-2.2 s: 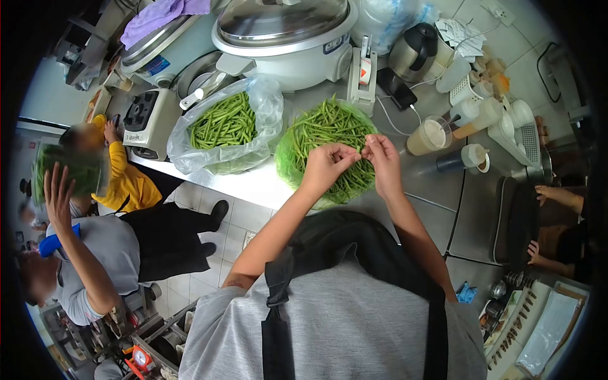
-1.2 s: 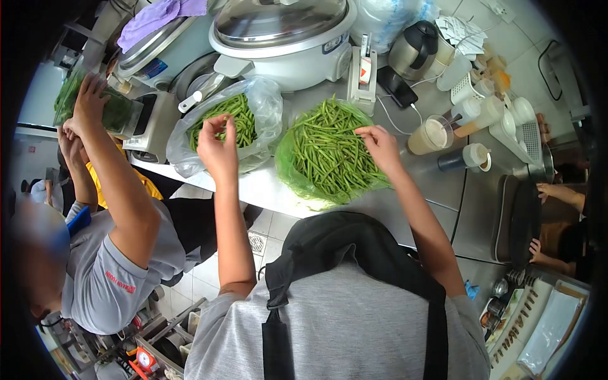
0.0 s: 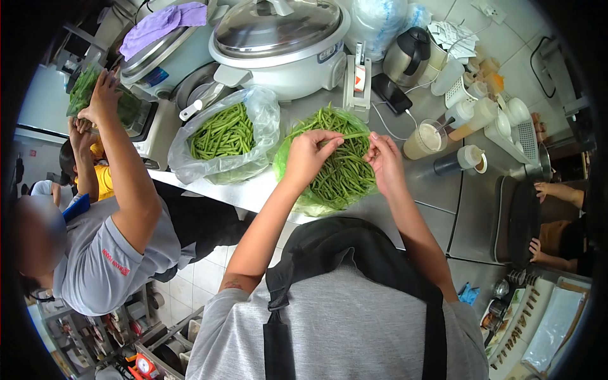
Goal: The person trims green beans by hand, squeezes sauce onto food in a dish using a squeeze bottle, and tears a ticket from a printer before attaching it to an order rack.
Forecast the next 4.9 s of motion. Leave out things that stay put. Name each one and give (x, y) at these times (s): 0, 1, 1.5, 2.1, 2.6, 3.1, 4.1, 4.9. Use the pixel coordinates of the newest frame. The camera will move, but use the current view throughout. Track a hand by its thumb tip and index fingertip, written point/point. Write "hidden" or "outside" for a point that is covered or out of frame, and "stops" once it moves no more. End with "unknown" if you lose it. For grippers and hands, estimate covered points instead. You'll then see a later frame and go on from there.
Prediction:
green bean: (354, 136) (357, 156) (355, 158) (343, 155) (337, 159) (332, 160) hidden hidden
left hand: (339, 143)/(337, 136) (339, 170)/(341, 166) (344, 169)/(344, 164) (332, 159)/(334, 151) (333, 150)/(334, 145) (323, 153)/(325, 151) (217, 140)/(209, 130) (321, 156)/(319, 148)
right hand: (374, 136)/(375, 143) (379, 142)/(369, 145) (372, 148)/(360, 150) (351, 157)/(353, 152) (346, 159)/(341, 159) (339, 169)/(334, 170) (356, 153)/(352, 146) (350, 167)/(350, 150)

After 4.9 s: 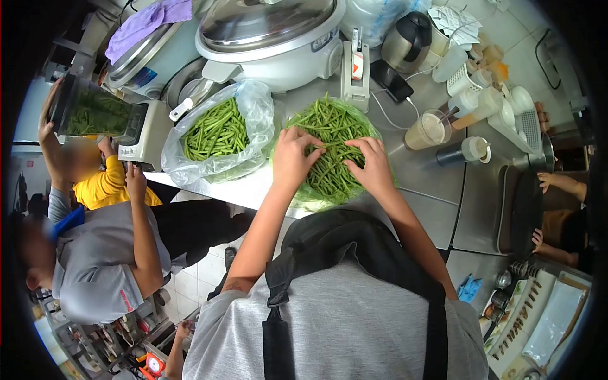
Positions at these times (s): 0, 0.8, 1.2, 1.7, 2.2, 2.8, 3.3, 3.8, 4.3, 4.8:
squeeze bottle of red sauce: (461, 103) (461, 103) (461, 103) (464, 108) (540, 145) (470, 352) (463, 361) (459, 361) (450, 366) (453, 357)
left hand: (319, 152)/(317, 143) (305, 154)/(304, 157) (411, 111)/(411, 88) (465, 116)/(467, 90) (538, 166)/(550, 132) (441, 341)/(476, 332) (446, 307)/(455, 301) (452, 306)/(459, 301) (461, 312)/(465, 304) (460, 311)/(466, 303)
right hand: (350, 162)/(350, 144) (484, 172)/(485, 170) (456, 156)/(472, 141) (467, 166)/(493, 158) (524, 207)/(551, 205) (469, 352)/(477, 364) (457, 361)/(476, 358) (454, 359)/(472, 349) (445, 365)/(462, 356) (451, 359)/(463, 361)

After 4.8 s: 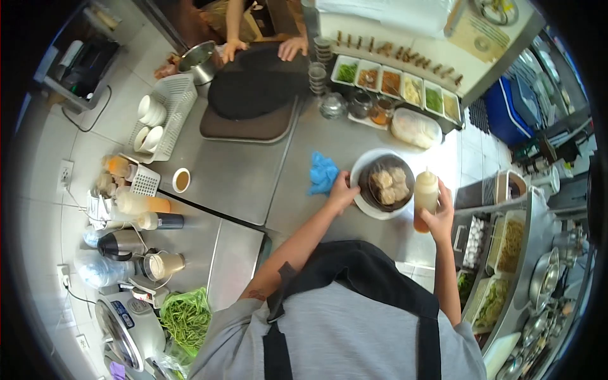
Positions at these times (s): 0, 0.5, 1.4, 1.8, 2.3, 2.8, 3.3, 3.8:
squeeze bottle of red sauce: (426, 200) (436, 190) (239, 178) (171, 229) stops
white plate with dumpling steamer: (383, 183) (302, 107) (235, 91) stops
white paper order ticket: hidden hidden hidden hidden hidden (42, 116) (73, 215) (92, 215)
left hand: (359, 188)/(352, 175) (280, 128)/(273, 111) (214, 203)/(208, 193) (204, 269)/(198, 262) (201, 254)/(199, 251) (211, 271)/(208, 264) (218, 299)/(215, 293) (216, 294)/(211, 286)
right hand: (424, 207)/(436, 179) (428, 195)/(449, 176) (231, 195)/(227, 161) (171, 241)/(159, 220) (68, 53)/(70, 59) (48, 114)/(47, 111) (74, 211)/(69, 210) (83, 217)/(77, 207)

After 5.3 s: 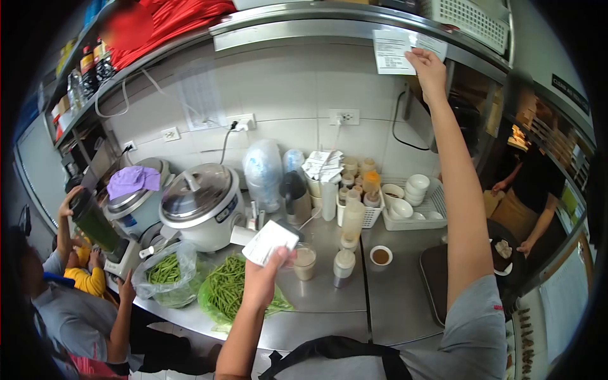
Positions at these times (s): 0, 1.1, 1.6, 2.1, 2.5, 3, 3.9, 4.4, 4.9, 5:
white paper order ticket: (266, 247) outside hidden hidden hidden hidden hidden hidden hidden hidden
white paper order ticket: (276, 238) (154, 375) outside hidden hidden hidden (46, 312) (46, 249) (38, 246) (38, 242)
left hand: (282, 247)/(280, 234) outside unknown
right hand: (408, 52)/(411, 52) outside/(161, 377) outside unknown

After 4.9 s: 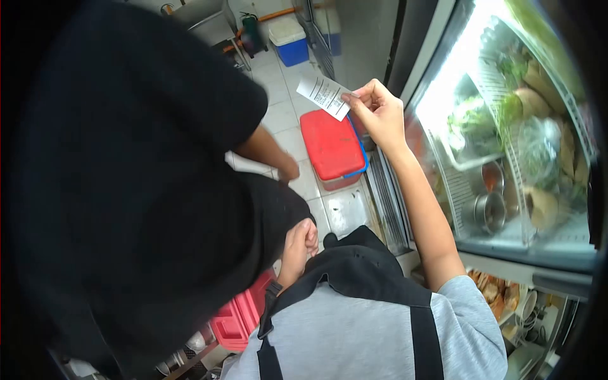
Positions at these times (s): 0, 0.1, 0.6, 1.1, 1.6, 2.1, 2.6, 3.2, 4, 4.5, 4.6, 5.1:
white paper order ticket: (325, 95) (327, 67) (231, 42) (81, 156) (43, 140) (31, 149) hidden hidden hidden hidden hidden hidden
left hand: (306, 221)/(311, 237) (306, 209)/(315, 221) (259, 172)/(273, 167) (182, 223)/(191, 211) (139, 203)/(145, 196) (125, 186)/(128, 184) (126, 188)/(127, 191) (219, 254)/(225, 240) outside outside outside outside
right hand: (348, 98)/(357, 99) (348, 73)/(356, 75) (246, 41)/(254, 40) (89, 146)/(94, 142) (47, 138)/(50, 137) (31, 150)/(33, 150) (98, 205)/(104, 201) (198, 291)/(197, 283) outside outside outside outside

